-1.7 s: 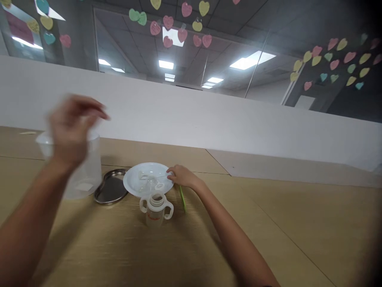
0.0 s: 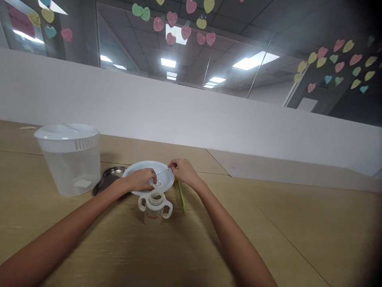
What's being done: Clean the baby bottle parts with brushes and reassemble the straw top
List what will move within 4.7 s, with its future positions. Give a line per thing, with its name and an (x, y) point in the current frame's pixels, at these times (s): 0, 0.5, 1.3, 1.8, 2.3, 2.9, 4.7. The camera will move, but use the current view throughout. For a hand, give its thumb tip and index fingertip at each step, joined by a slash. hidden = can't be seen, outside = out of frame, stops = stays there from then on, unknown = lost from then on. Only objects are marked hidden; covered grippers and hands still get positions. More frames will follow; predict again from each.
yellow sponge brush with green handle: (180, 190) (180, 190) (180, 190) (180, 190) (180, 190) (180, 190) (187, 166)
thin wire straw brush: (162, 171) (172, 166) (173, 164) (172, 165) (172, 165) (173, 170) (160, 179)
clear straw with white weight and disc: hidden hidden hidden hidden hidden (150, 178) (149, 169)
left hand: (154, 188)/(155, 185) (156, 188)/(159, 181) (158, 177)/(158, 173) (155, 178)/(155, 175) (148, 180)/(149, 180) (147, 180)/(149, 182) (150, 162)/(147, 161)
right hand: (174, 167)/(168, 168) (187, 155)/(180, 153) (189, 153)/(183, 152) (188, 154)/(182, 153) (188, 154)/(181, 153) (186, 157)/(180, 157) (186, 167)/(185, 169)

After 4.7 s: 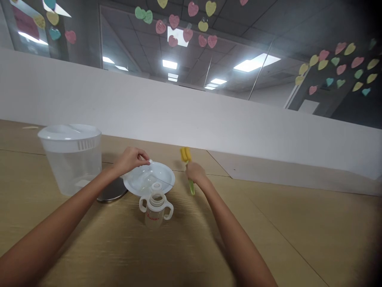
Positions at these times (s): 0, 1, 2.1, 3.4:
yellow sponge brush with green handle: (188, 167) hidden (162, 163) (166, 161)
clear straw with white weight and disc: (150, 170) (157, 149) (149, 144) (150, 144)
left hand: (151, 163)/(148, 162) (159, 151)/(157, 150) (152, 145)/(149, 144) (150, 143)/(150, 142)

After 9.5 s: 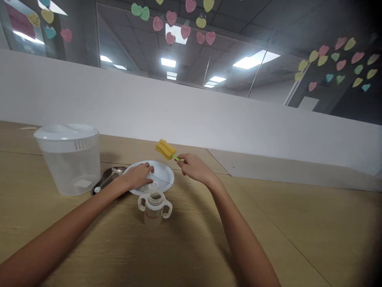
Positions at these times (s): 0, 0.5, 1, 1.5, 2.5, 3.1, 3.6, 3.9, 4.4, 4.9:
clear silicone nipple: hidden hidden hidden hidden hidden hidden (150, 183) (146, 183) (147, 184) (147, 160)
left hand: (152, 180)/(152, 173) (150, 179)/(153, 171) (151, 180)/(153, 171) (148, 180)/(151, 173) (154, 180)/(153, 173) (152, 189)/(152, 187) (151, 189)/(154, 185) (145, 188)/(142, 186) (144, 189)/(144, 185) (142, 160)/(144, 159)
right hand: (180, 162)/(175, 165) (180, 162)/(175, 166) (181, 162)/(176, 165) (181, 162)/(176, 166) (181, 162)/(177, 167) (181, 162)/(177, 167) (182, 161)/(177, 167) (182, 162)/(177, 166) (182, 162)/(177, 167) (179, 168)/(175, 173)

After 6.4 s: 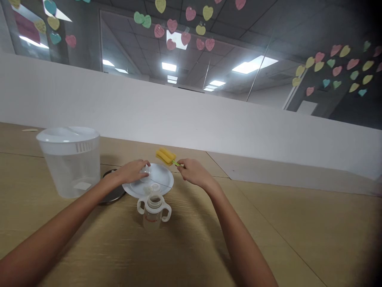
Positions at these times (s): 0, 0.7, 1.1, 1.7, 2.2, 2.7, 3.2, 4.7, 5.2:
yellow sponge brush with green handle: (176, 164) (167, 161) (167, 160) (173, 149) (184, 145) (182, 147) (181, 148) stops
clear dome bottle cap: (145, 170) (148, 147) (152, 145) (149, 147) (121, 163) (109, 181) (107, 190) (114, 185) (114, 185)
clear silicone nipple: hidden hidden hidden (147, 190) (147, 190) (147, 190) (147, 190) (148, 187) (145, 182)
left hand: (148, 173)/(150, 167) (146, 141)/(149, 143) (149, 146)/(153, 135) (146, 138)/(148, 138) (123, 163)/(125, 155) (110, 181)/(114, 176) (113, 190)/(119, 186) (147, 192)/(151, 188) (143, 184)/(149, 181)
right hand: (180, 167)/(177, 172) (170, 165)/(167, 172) (169, 164)/(160, 166) (177, 154)/(173, 147) (187, 150)/(182, 148) (186, 152)/(180, 150) stops

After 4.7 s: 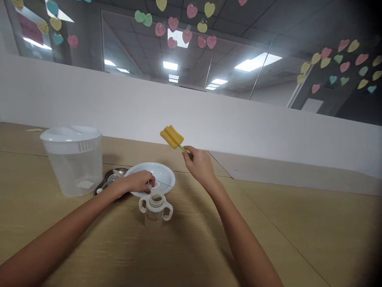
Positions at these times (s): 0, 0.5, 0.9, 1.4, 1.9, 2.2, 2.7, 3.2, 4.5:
yellow sponge brush with green handle: (181, 148) (181, 148) (176, 160) (172, 161) (175, 158) (172, 163) (176, 156) (170, 162) (178, 156)
clear silicone nipple: (149, 187) (147, 181) (146, 153) (148, 149) (152, 148) (152, 150) (148, 147) (145, 148) hidden
left hand: (149, 191)/(153, 187) (144, 183)/(151, 180) (150, 157)/(146, 154) (148, 151)/(150, 149) (154, 150)/(152, 149) (154, 150)/(151, 149) (149, 151)/(147, 148) (147, 150)/(142, 149) (118, 192)/(118, 188)
right hand: (186, 153)/(181, 149) (185, 153)/(180, 150) (180, 164)/(176, 162) (176, 165)/(170, 165) (178, 162)/(173, 159) (177, 166)/(170, 167) (181, 161)/(174, 161) (177, 167)/(170, 166) (182, 160)/(177, 160)

